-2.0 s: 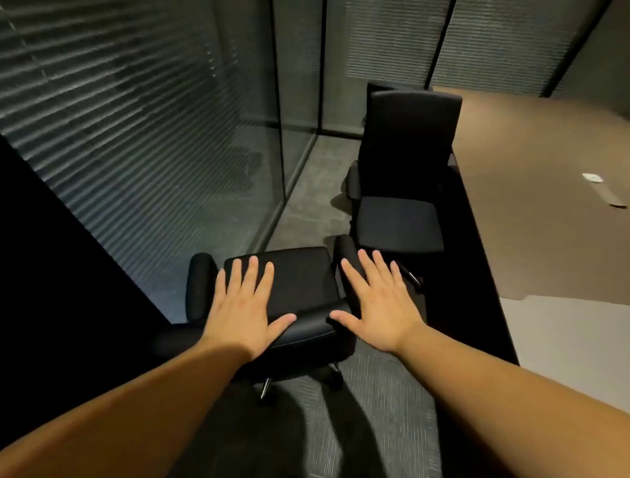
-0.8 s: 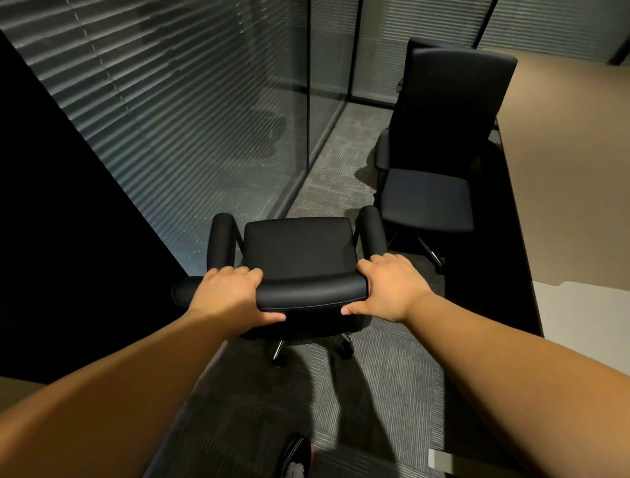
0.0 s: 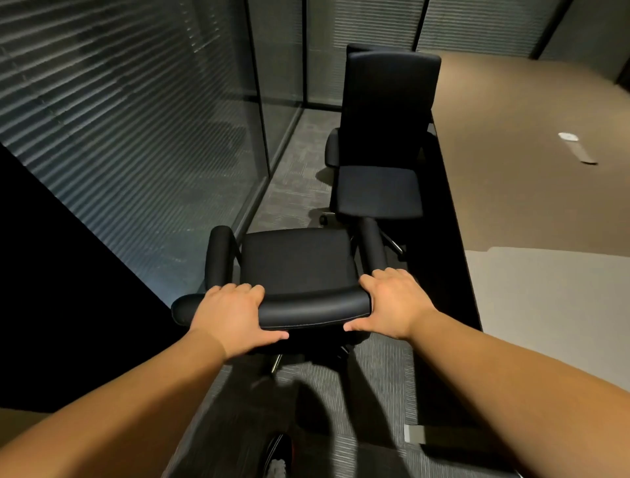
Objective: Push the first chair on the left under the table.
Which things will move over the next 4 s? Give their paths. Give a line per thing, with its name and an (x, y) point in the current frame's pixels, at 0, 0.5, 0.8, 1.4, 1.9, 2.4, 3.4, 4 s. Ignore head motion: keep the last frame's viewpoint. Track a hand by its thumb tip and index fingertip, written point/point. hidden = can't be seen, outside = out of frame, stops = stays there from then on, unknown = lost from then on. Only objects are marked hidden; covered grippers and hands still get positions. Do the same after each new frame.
black office chair: (300, 310) (354, 325) (374, 324) (375, 309) (385, 303) (398, 286) (406, 277) (415, 261)
left hand: (289, 332)/(258, 306) (339, 349)/(308, 312) (358, 342)/(331, 306) (347, 311)/(339, 274) (351, 293)/(347, 260) (366, 263)/(369, 234) (379, 238)/(392, 217) (399, 208)/(420, 195)
right hand: (345, 328)/(367, 296) (398, 358)/(423, 320) (416, 359)/(451, 331) (397, 348)/(444, 340) (407, 337)/(454, 335) (410, 310)/(455, 319) (405, 282)/(449, 303) (409, 246)/(445, 274)

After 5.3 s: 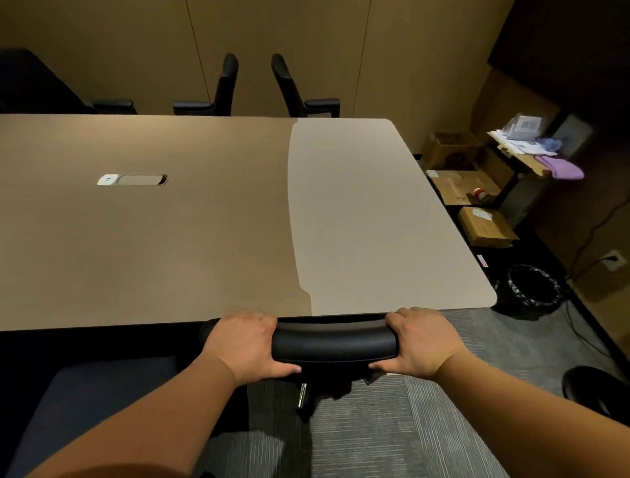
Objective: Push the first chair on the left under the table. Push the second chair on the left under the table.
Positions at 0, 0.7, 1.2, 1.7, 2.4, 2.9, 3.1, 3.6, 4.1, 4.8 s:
black office chair: (330, 350) (328, 344) (306, 346) stops
black office chair: (64, 399) (64, 399) (64, 399) (64, 399) (64, 399) outside outside outside outside outside
left hand: (297, 369)/(268, 334) (304, 368)/(278, 309) (272, 340)/(222, 260) (19, 415)/outside outside outside outside outside outside outside
right hand: (370, 365)/(388, 326) (375, 363)/(383, 311) (325, 329)/(330, 250) (104, 374)/(132, 267) outside outside outside outside outside outside

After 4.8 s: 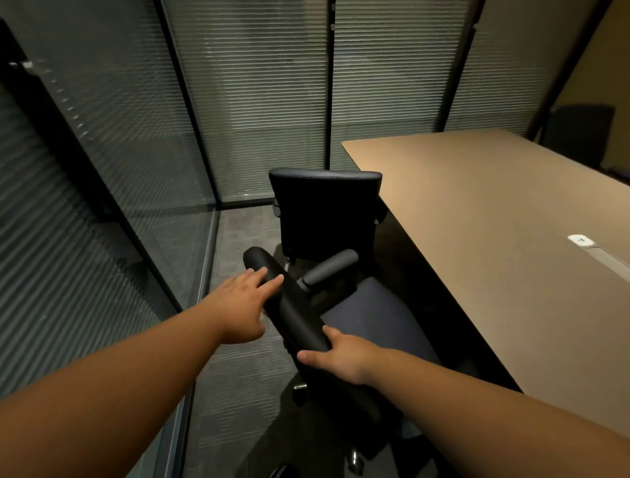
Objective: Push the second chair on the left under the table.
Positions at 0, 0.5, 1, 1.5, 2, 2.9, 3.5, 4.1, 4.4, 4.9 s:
black office chair: (320, 330) (345, 358) (368, 371) (373, 373) (370, 363) (390, 371) (418, 361) (417, 343) (419, 339) (423, 333)
left hand: (260, 320)/(279, 267) (307, 368)/(314, 308) (352, 396)/(330, 347) (352, 386)/(330, 344) (347, 364)/(330, 327) (357, 352)/(355, 316) (390, 327)/(392, 297) (385, 282)/(398, 262) (388, 277)/(401, 257) (398, 273)/(410, 254)
right hand: (296, 353)/(322, 325) (359, 412)/(372, 353) (404, 419)/(428, 381) (421, 409)/(442, 369) (409, 394)/(441, 369) (410, 400)/(452, 392) (438, 372)/(482, 372) (412, 321)/(455, 339) (414, 317)/(457, 335) (423, 309)/(464, 330)

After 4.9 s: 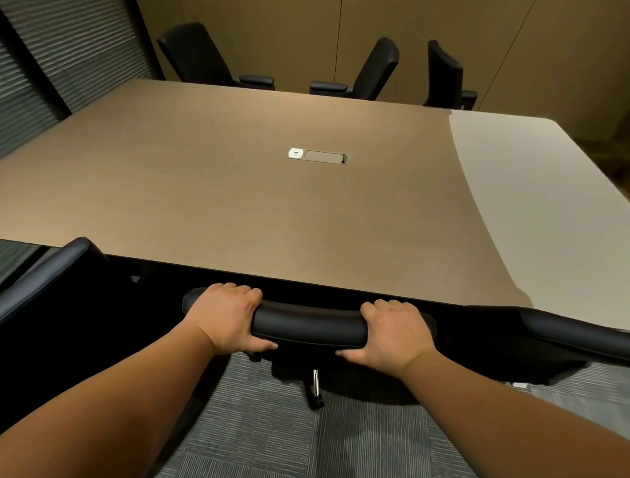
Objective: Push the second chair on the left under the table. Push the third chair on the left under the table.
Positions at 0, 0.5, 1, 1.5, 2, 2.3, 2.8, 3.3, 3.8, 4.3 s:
black office chair: (310, 333) (307, 315) (292, 300) (293, 299) (316, 316) stops
black office chair: (59, 335) (59, 335) (59, 335) (59, 335) (59, 335) (59, 335) (59, 335) (59, 341) (65, 347) (70, 387)
left hand: (275, 345)/(253, 306) (276, 326)/(255, 291) (262, 307)/(249, 275) (264, 306)/(249, 273) (246, 282)/(230, 225) (152, 281)/(113, 219) outside outside outside outside
right hand: (339, 351)/(366, 320) (338, 331)/(363, 303) (319, 313)/(348, 289) (319, 314)/(349, 290) (289, 287)/(314, 234) (198, 275)/(222, 209) outside outside (27, 333)/(24, 293) (25, 382)/(47, 337)

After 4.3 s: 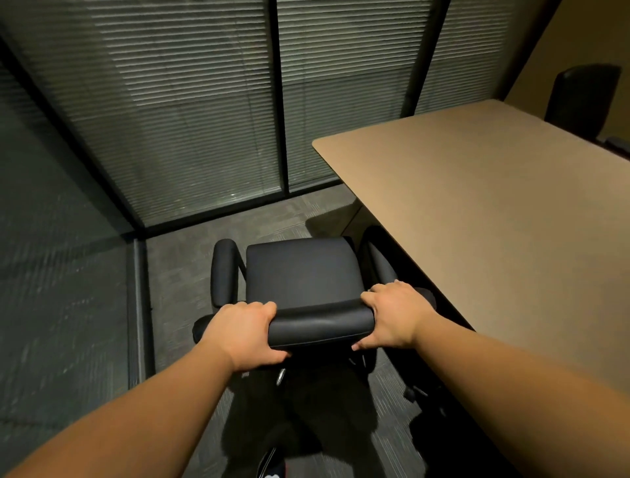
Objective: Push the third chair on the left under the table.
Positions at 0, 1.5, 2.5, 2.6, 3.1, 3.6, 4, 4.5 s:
black office chair: (313, 323) (325, 316) (359, 279) (357, 272) (344, 244) (354, 226) (347, 200) (348, 190)
left hand: (289, 353)/(271, 324) (288, 324)/(283, 287) (330, 276)/(327, 249) (329, 267)/(328, 240) (319, 232)/(326, 212) (330, 218)/(336, 202) (327, 193)/(336, 179) (329, 187)/(342, 177)
right hand: (352, 348)/(367, 311) (339, 346)/(375, 327) (372, 301)/(406, 294) (366, 293)/(403, 288) (346, 260)/(382, 265) (357, 243)/(391, 249) (348, 216)/(381, 225) (348, 209)/(381, 218)

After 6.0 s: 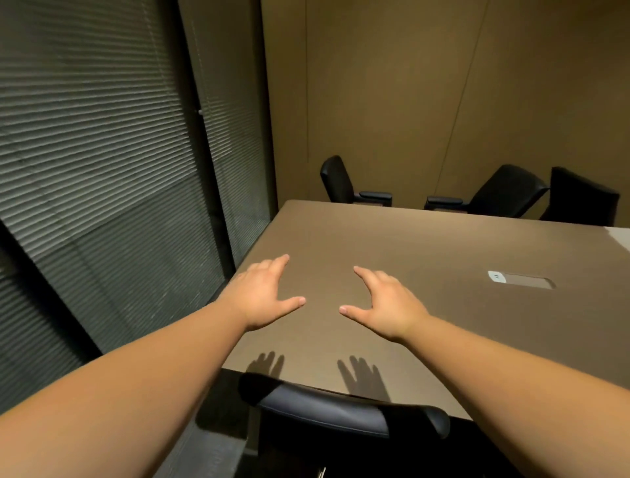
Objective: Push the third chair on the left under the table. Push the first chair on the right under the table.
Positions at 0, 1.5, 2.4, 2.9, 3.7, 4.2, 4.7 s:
left hand: (304, 296)/(285, 250) (156, 218)/(151, 186) (165, 179)/(165, 155) (190, 172)/(195, 151) (253, 153)/(256, 136) (273, 146)/(279, 131) (295, 145)/(300, 133)
right hand: (341, 306)/(356, 266) (178, 213)/(211, 194) (188, 180)/(212, 166) (209, 172)/(230, 160) (266, 151)/(286, 144) (281, 144)/(298, 137) (303, 146)/(320, 143)

